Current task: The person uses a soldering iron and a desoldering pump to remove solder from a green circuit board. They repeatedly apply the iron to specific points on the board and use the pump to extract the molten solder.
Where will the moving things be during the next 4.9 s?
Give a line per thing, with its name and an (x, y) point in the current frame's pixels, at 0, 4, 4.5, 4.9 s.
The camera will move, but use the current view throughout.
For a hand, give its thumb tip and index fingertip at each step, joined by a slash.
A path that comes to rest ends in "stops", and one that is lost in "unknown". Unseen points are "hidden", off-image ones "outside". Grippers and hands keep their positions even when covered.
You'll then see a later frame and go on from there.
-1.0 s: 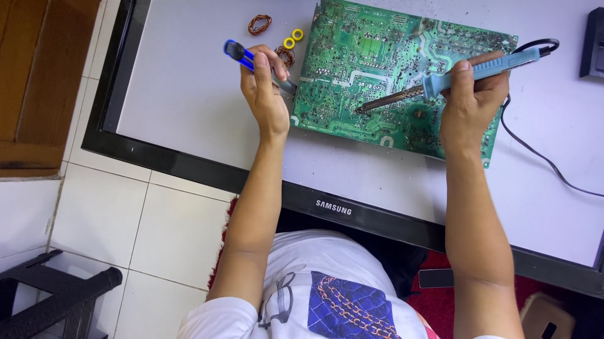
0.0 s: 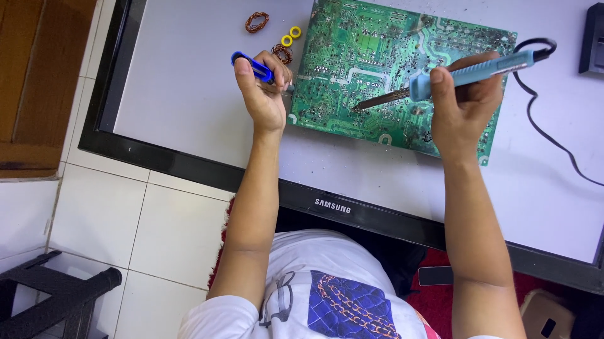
light blue soldering iron: (429, 85) hidden hidden (381, 111)
blue and silver desoldering pump: (261, 72) hidden hidden (145, 90)
right hand: (439, 66)/(450, 73) (392, 126)/(402, 128) unknown

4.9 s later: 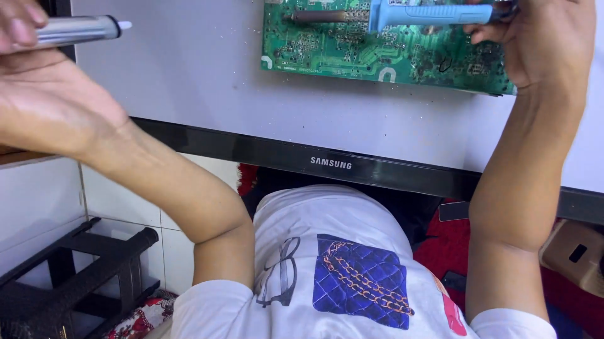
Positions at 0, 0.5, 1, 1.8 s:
light blue soldering iron: (392, 15) outside outside outside
blue and silver desoldering pump: (38, 34) (66, 53) (187, 16) (210, 14)
left hand: outside/(12, 53) outside/(48, 50) (116, 21)/(190, 20) (163, 5)/(215, 15)

